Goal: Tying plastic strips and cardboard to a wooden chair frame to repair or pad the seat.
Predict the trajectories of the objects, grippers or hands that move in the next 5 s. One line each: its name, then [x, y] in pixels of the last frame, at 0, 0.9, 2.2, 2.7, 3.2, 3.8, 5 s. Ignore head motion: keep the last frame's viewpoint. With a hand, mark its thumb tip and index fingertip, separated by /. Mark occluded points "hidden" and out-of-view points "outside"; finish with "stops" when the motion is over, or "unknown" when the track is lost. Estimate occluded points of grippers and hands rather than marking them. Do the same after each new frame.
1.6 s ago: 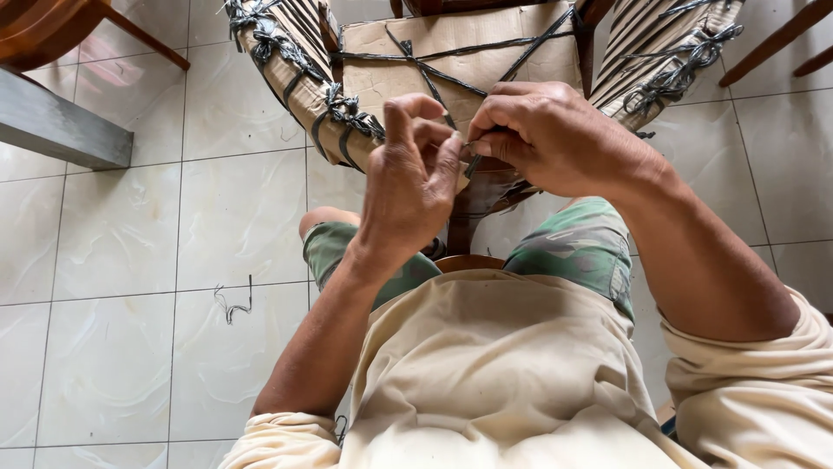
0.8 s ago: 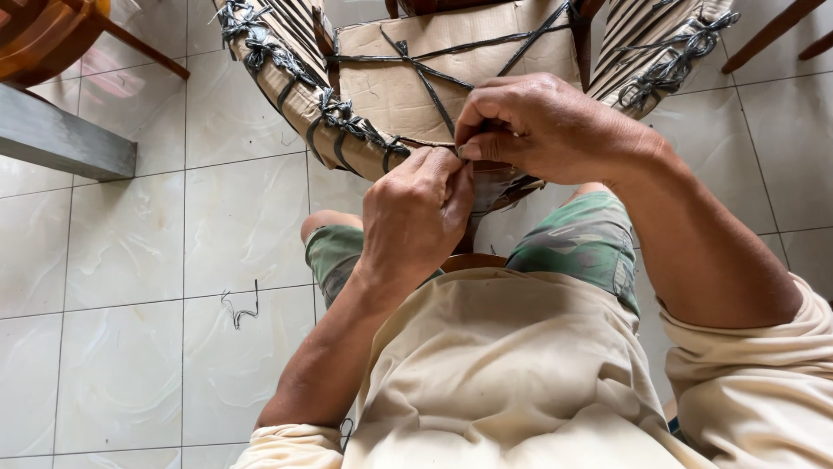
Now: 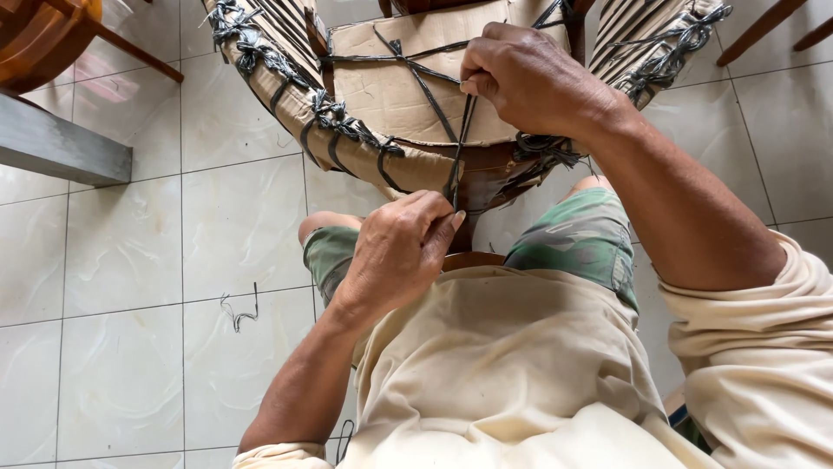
dark grey plastic strip: [458, 154] [479, 132] [438, 128] [442, 128] [463, 150] stops
left hand: [454, 220]/[443, 227] [468, 154]/[471, 145] [451, 139]/[434, 125] [469, 158]/[426, 128] [465, 164]/[429, 145] [449, 167]/[442, 150] [467, 165]/[457, 169]
right hand: [475, 80]/[477, 79] [509, 94]/[533, 82] [463, 143]/[466, 138] [467, 133]/[460, 121] [476, 154]/[464, 149] [471, 153]/[474, 159] [466, 147]/[464, 150]

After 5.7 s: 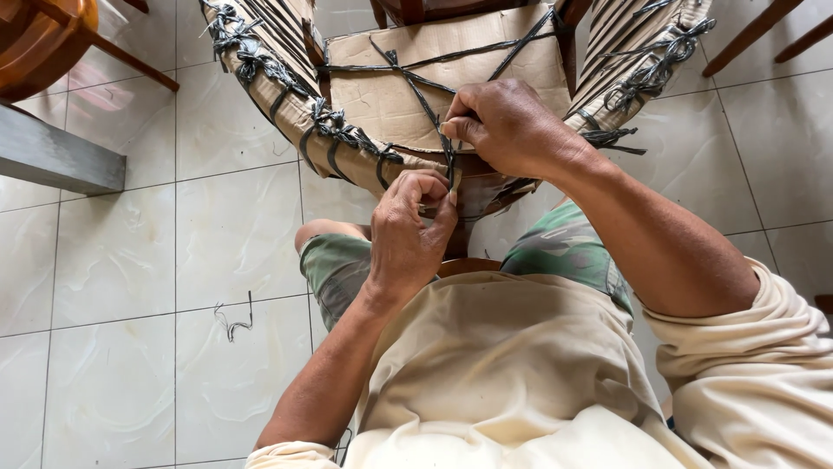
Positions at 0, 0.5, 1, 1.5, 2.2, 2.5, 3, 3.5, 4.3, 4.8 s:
dark grey plastic strip: hidden hidden hidden [562, 105] [555, 118] [546, 122] [513, 123] [506, 123] [505, 140] [502, 142]
left hand: [449, 199]/[442, 196] [445, 198]/[435, 191] [521, 162]/[513, 112] [526, 158]/[526, 120] [547, 132]/[534, 136] [526, 118]/[527, 107] [508, 92]/[487, 77] [491, 83]/[468, 70] [489, 85]/[467, 70] [476, 87]/[461, 68]
right hand: [448, 129]/[456, 133] [570, 56]/[562, 51] [570, 139]/[569, 113] [588, 109]/[592, 108] [588, 111]/[594, 101] [572, 143]/[574, 126] [543, 157]/[549, 131] [532, 169]/[541, 162] [486, 205]/[496, 190] [504, 207]/[499, 208]

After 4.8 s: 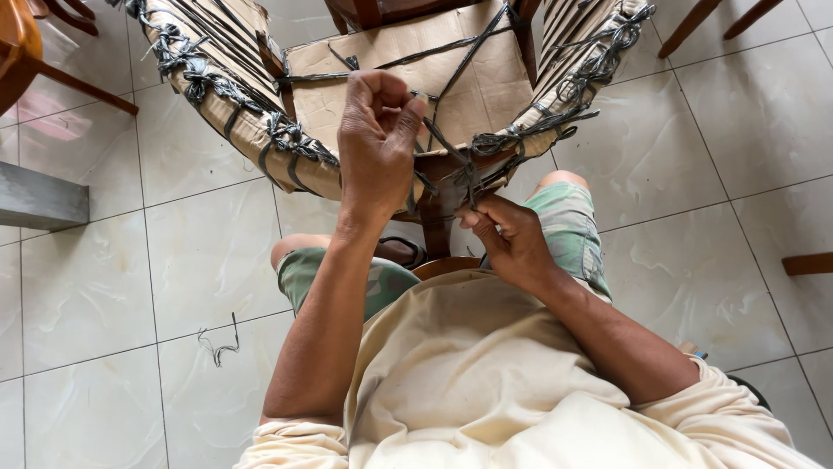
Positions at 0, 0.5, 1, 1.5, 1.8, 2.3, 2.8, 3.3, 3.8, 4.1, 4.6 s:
dark grey plastic strip: [458, 156] [444, 183] [484, 143] [479, 144] [485, 130] [449, 117] [443, 154] [452, 156] [463, 161] stops
left hand: [424, 107]/[407, 91] [416, 108]/[394, 93] [475, 139]/[449, 125] [474, 130]/[459, 106] [464, 159]/[482, 139] [446, 125]/[451, 135] [455, 176]/[450, 180] [453, 145]/[441, 183] [454, 142]/[454, 150] [464, 141]/[450, 155] [465, 144]/[450, 153]
right hand: [469, 219]/[465, 220] [471, 237]/[465, 234] [482, 160]/[477, 149] [470, 159]/[466, 167] [473, 142]/[463, 149] [480, 161]/[476, 160] [442, 145]/[458, 144] [467, 152]/[469, 143] [488, 153]/[488, 163] [488, 154]/[485, 184] [487, 156]/[485, 164]

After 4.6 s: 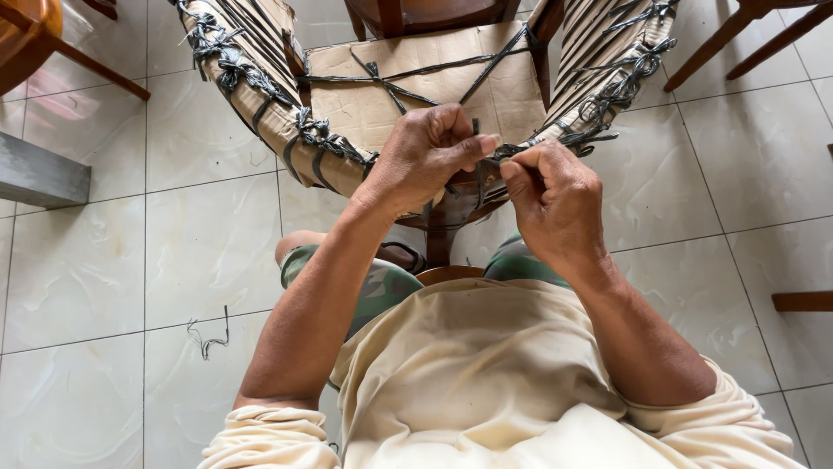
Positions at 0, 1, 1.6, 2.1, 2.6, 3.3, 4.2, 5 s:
dark grey plastic strip: [484, 159] [481, 154] [471, 157] [464, 148] [473, 157] [492, 145] [484, 142] [495, 136]
left hand: [489, 146]/[473, 154] [487, 134]/[475, 151] [484, 128]/[474, 148] [470, 96]/[465, 115] [453, 141]/[457, 137] [474, 165]/[485, 100] [467, 143]/[468, 94] [481, 125]/[483, 136]
right hand: [511, 160]/[509, 169] [496, 153]/[499, 127] [473, 167]/[473, 161] [477, 169]/[473, 164] [485, 156]/[478, 166] [500, 149]/[498, 147] [497, 166]/[500, 170] [501, 189]/[502, 187]

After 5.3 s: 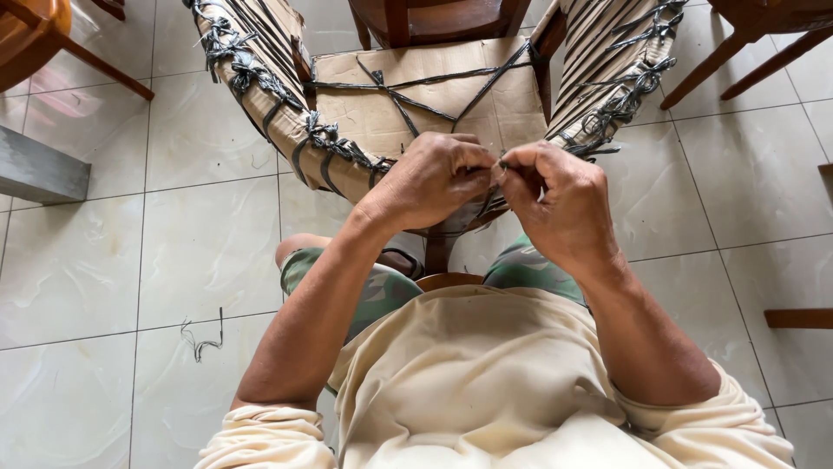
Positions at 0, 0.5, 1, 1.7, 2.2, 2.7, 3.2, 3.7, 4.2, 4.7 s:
dark grey plastic strip: [500, 167] [488, 158] [483, 163] [475, 159] [468, 171] [473, 173] [457, 175] [462, 179] [474, 192] [473, 199]
left hand: [495, 178]/[495, 183] [486, 151]/[477, 178] [487, 143]/[474, 165] [480, 130]/[473, 150] [479, 116]/[473, 94] [470, 184]/[464, 163] [450, 175]/[445, 178] [448, 145]/[431, 162] [444, 147]/[429, 158] [475, 149]/[459, 176]
right hand: [501, 171]/[503, 168] [508, 159]/[500, 154] [491, 161]/[499, 142] [470, 170]/[478, 150] [474, 177]/[479, 179] [476, 168]/[472, 182] [468, 171]/[464, 179] [477, 187]/[488, 198] [495, 231]/[503, 241] [488, 225]/[493, 232]

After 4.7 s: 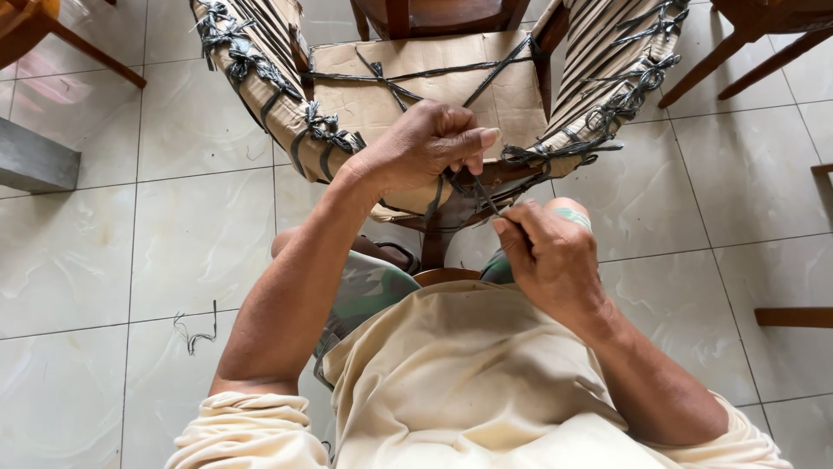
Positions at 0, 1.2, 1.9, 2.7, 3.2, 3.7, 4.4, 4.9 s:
dark grey plastic strip: [483, 191] [481, 158] [480, 155] [473, 157] [476, 162] [476, 164] [482, 171] [485, 172]
left hand: [488, 140]/[471, 167] [486, 160]/[479, 157] [480, 145]/[468, 125] [464, 163]/[473, 140] [468, 164]/[465, 164] [471, 170]/[466, 169] [475, 166]/[469, 166] [466, 167]/[473, 151]
right hand: [497, 219]/[502, 227] [494, 157]/[492, 157] [487, 159]/[497, 147] [482, 161]/[482, 159] [484, 164]/[476, 171] [485, 163]/[477, 169] [487, 182]/[494, 190] [494, 187]/[495, 190]

